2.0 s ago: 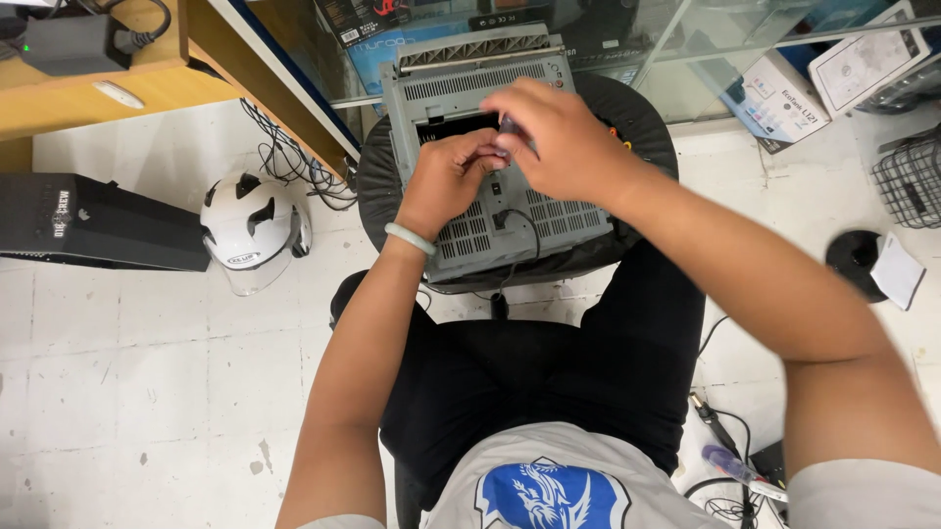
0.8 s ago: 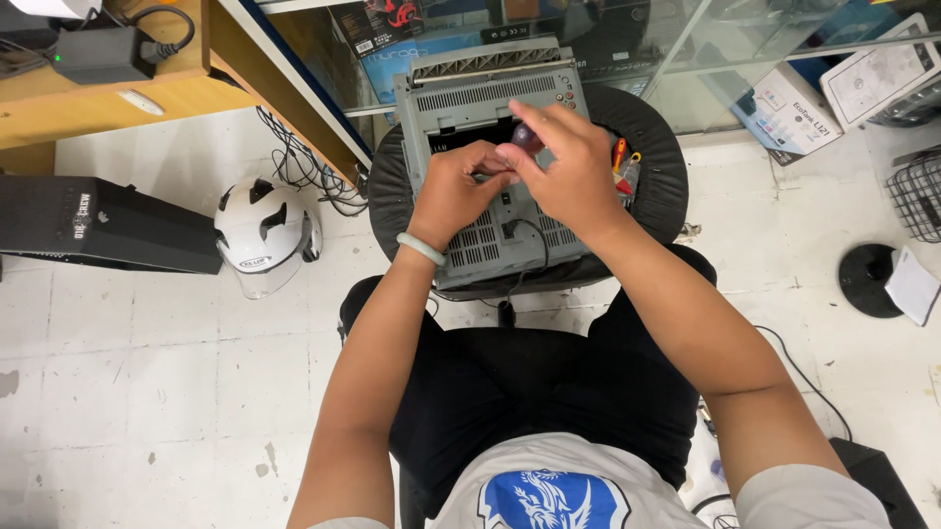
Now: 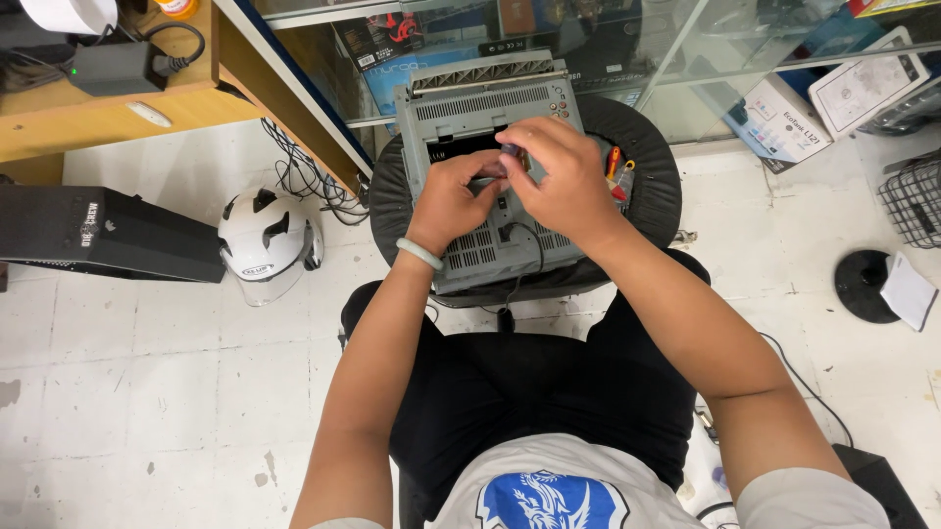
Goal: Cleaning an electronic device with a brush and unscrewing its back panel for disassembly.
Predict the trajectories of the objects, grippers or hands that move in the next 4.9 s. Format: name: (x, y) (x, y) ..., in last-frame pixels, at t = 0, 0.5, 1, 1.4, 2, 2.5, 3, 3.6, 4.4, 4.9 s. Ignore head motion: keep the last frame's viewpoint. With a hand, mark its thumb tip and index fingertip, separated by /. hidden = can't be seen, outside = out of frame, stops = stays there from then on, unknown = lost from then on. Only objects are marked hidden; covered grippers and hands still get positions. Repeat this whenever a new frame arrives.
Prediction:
screwdriver with translucent purple handle: (509, 153) (523, 149) (530, 148) (538, 148) (616, 194) (558, 251) (632, 214) (647, 218) (655, 218) (631, 265)
left hand: (509, 179)/(515, 153) (506, 171)/(522, 148) (509, 172)/(516, 154) (498, 185)/(515, 150) (502, 179)/(497, 106) (511, 195)/(467, 110) (497, 193)/(506, 160) (494, 181)/(507, 170) (482, 177)/(499, 171) (378, 193)/(382, 169)
right hand: (504, 150)/(497, 136) (509, 142)/(513, 132) (515, 137)/(524, 132) (549, 147)/(549, 113) (634, 142)/(628, 112) (522, 193)/(522, 185) (624, 157)/(622, 153) (654, 179)/(656, 184) (671, 179)/(665, 182) (631, 205)/(623, 201)

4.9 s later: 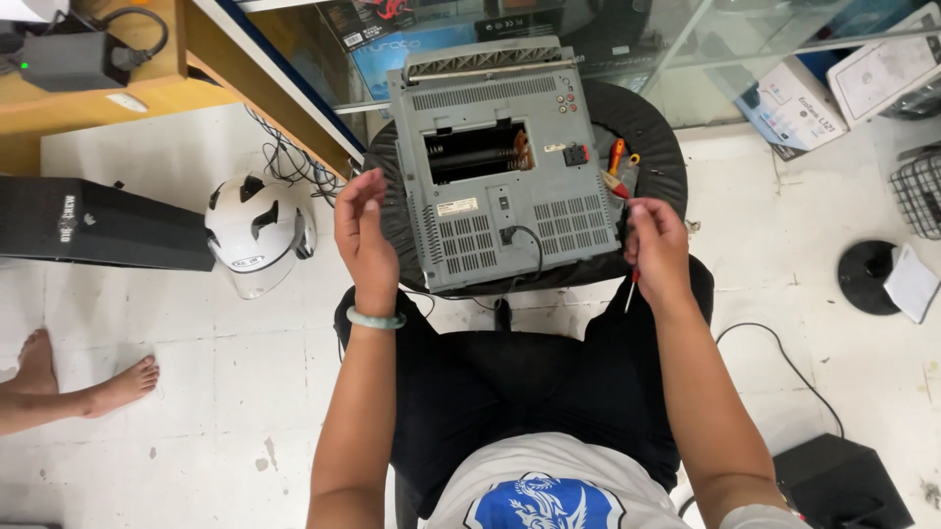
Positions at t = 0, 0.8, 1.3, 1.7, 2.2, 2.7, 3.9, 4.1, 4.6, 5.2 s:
screwdriver with translucent purple handle: (637, 272) (701, 184) (524, 142) (463, 152) (458, 150) (455, 149) hidden hidden hidden (442, 180)
grey portable stereo unit: (503, 173) (503, 171) (498, 178) (494, 175) (494, 175) (494, 175) (494, 175) (494, 175) (494, 175) (474, 178)
left hand: (369, 203)/(373, 177) (420, 222)/(407, 191) (418, 225)/(406, 194) (422, 221)/(411, 191) (422, 220)/(411, 190) (421, 220)/(412, 189) (409, 189)/(409, 150) (439, 184)/(445, 185) (439, 182)/(452, 184) (449, 189)/(451, 173)
right hand: (639, 209)/(630, 204) (724, 184)/(789, 150) (535, 111)/(509, 147) (469, 97)/(461, 151) (462, 99)/(455, 151) (462, 97)/(455, 149) (409, 141)/(451, 151) (416, 142)/(467, 149) (416, 150)/(460, 149) (443, 148)/(482, 165)

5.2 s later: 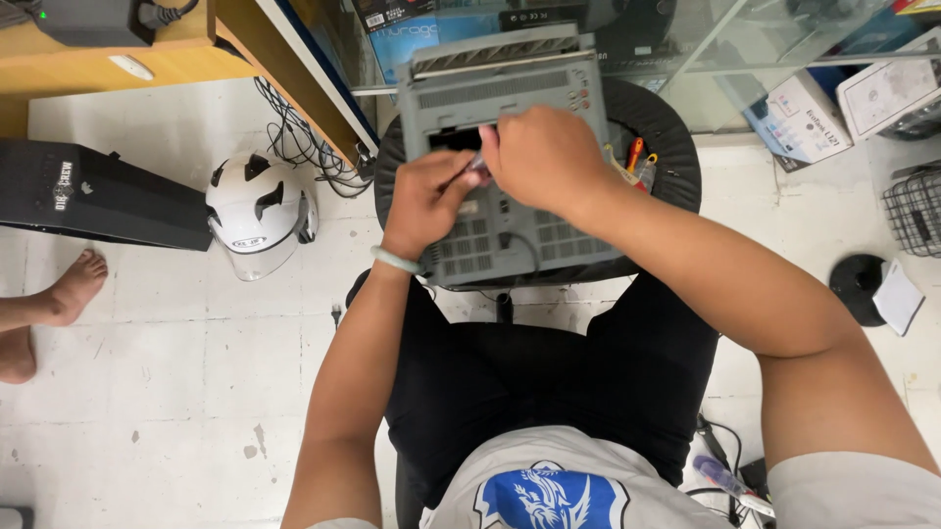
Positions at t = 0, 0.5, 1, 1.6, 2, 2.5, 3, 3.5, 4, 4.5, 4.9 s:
screwdriver with translucent purple handle: (478, 163) hidden hidden (496, 143) (486, 145) hidden hidden hidden (454, 169) (473, 136) (478, 114)
grey portable stereo unit: (512, 163) (531, 155) (535, 148) (536, 146) (534, 145) (536, 145) (533, 147) (535, 149) stops
left hand: (484, 173)/(487, 157) (505, 177)/(505, 136) (488, 193)/(454, 143) (487, 193)/(455, 142) (487, 192)/(455, 142) (485, 191)/(454, 139) (481, 196)/(450, 146) (485, 197)/(454, 144) (472, 171)/(472, 124) (474, 150)/(485, 136) (481, 148)/(486, 132)
right hand: (483, 131)/(518, 151) (507, 166)/(521, 168) (505, 144)/(513, 163) (515, 129)/(529, 150) (519, 135)/(521, 153) (503, 153)/(511, 166) (507, 152)/(515, 166) (488, 147)/(514, 146) (477, 153)/(506, 153) (467, 112)/(526, 91) (477, 115)/(500, 117)

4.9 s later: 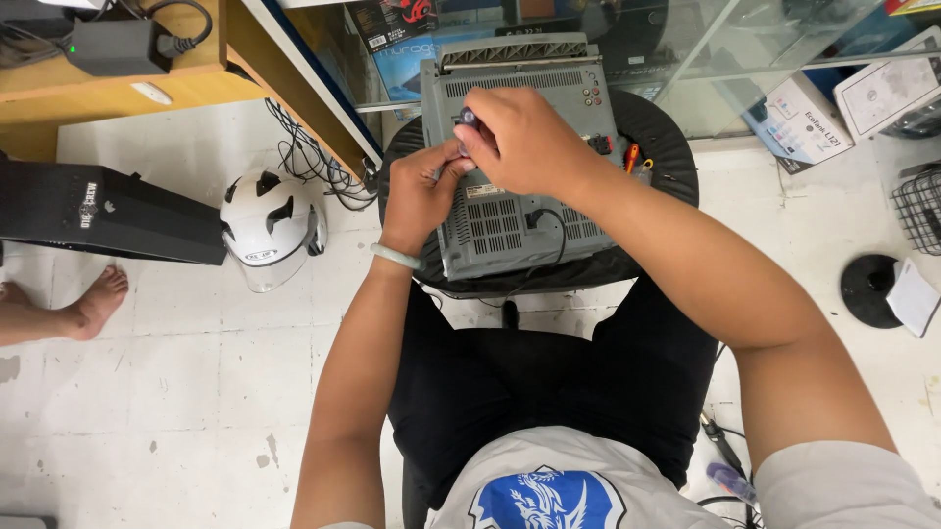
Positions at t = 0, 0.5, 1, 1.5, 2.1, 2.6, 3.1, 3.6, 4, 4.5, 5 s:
left hand: (471, 161)/(475, 146) (470, 162)/(477, 142) (465, 161)/(480, 159) (471, 163)/(472, 155) (478, 169)/(467, 159) (465, 162)/(458, 170) (466, 158)/(466, 135) (472, 163)/(472, 150) (471, 161)/(466, 145) (476, 164)/(466, 144) (467, 161)/(475, 129)
right hand: (463, 130)/(485, 131) (459, 120)/(483, 128) (459, 127)/(477, 97) (452, 134)/(460, 102) (459, 124)/(481, 117) (450, 140)/(461, 110) (466, 126)/(468, 80) (459, 126)/(465, 102) (460, 131)/(455, 109) (460, 124)/(453, 108) (477, 116)/(466, 90)

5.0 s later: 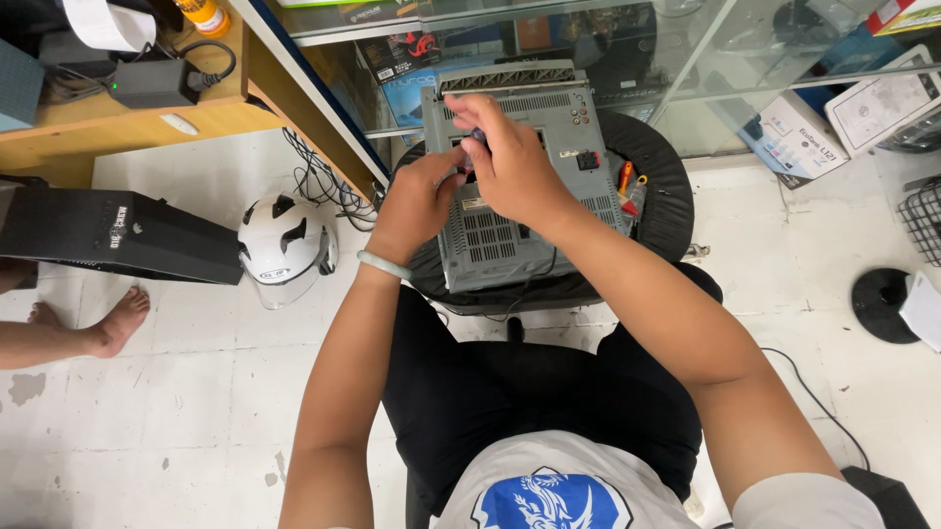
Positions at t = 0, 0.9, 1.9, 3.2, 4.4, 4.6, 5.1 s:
screwdriver with translucent purple handle: (472, 147) (461, 151) (483, 164) (529, 192) (575, 226) (573, 227) (622, 218)
left hand: (464, 177)/(470, 147) (467, 185)/(464, 144) (472, 188)/(475, 153) (451, 186)/(458, 185) (457, 195)/(463, 195) (465, 186)/(461, 185) (505, 189)/(502, 189)
right hand: (469, 134)/(457, 111) (459, 135)/(455, 121) (488, 163)/(457, 131) (531, 151)/(518, 141) (560, 165)/(548, 161) (555, 172)/(545, 167) (651, 162)/(655, 124)

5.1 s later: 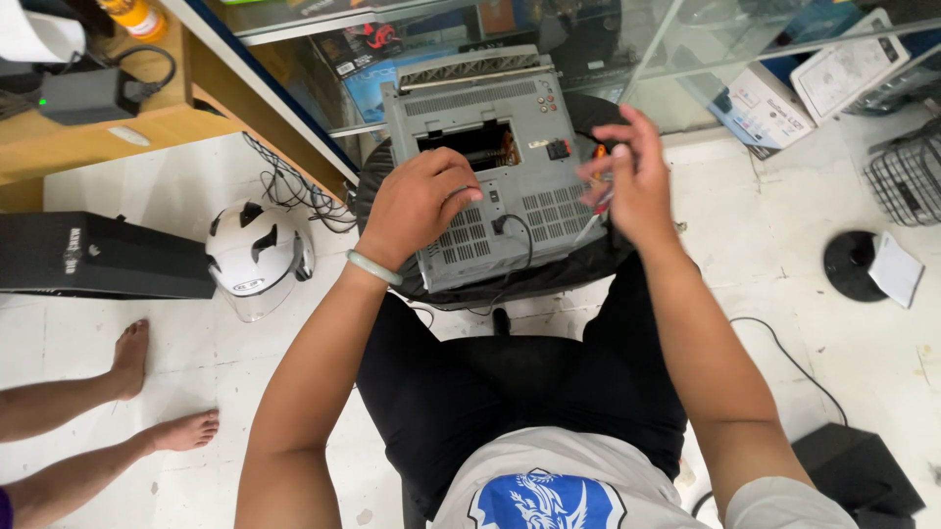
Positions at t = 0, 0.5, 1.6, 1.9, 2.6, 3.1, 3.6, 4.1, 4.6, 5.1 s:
screwdriver with translucent purple handle: (600, 209) (592, 231) (623, 229) (639, 214) hidden hidden hidden (582, 244) (725, 133) (568, 167)
black power cord: (529, 247) (529, 247) (529, 247) (529, 247) (514, 215) (504, 226) (540, 235) (546, 248) (579, 149) (516, 120)
left hand: (478, 189)/(474, 189) (568, 160)/(573, 155) (516, 241)/(510, 180) (517, 253)/(509, 181) (506, 246)/(496, 212) (510, 254)/(483, 184) (515, 256)/(482, 182) (542, 279)/(541, 244) (440, 318)/(451, 333) (507, 147)/(511, 173)
right hand: (625, 149)/(626, 110) (575, 167)/(566, 166) (633, 179)/(639, 191) (649, 159)/(644, 157) (493, 212)/(502, 208) (487, 219)/(503, 224) (522, 156)/(546, 177) (558, 178)/(546, 191) (717, 32)/(733, 54) (530, 161)/(541, 131)

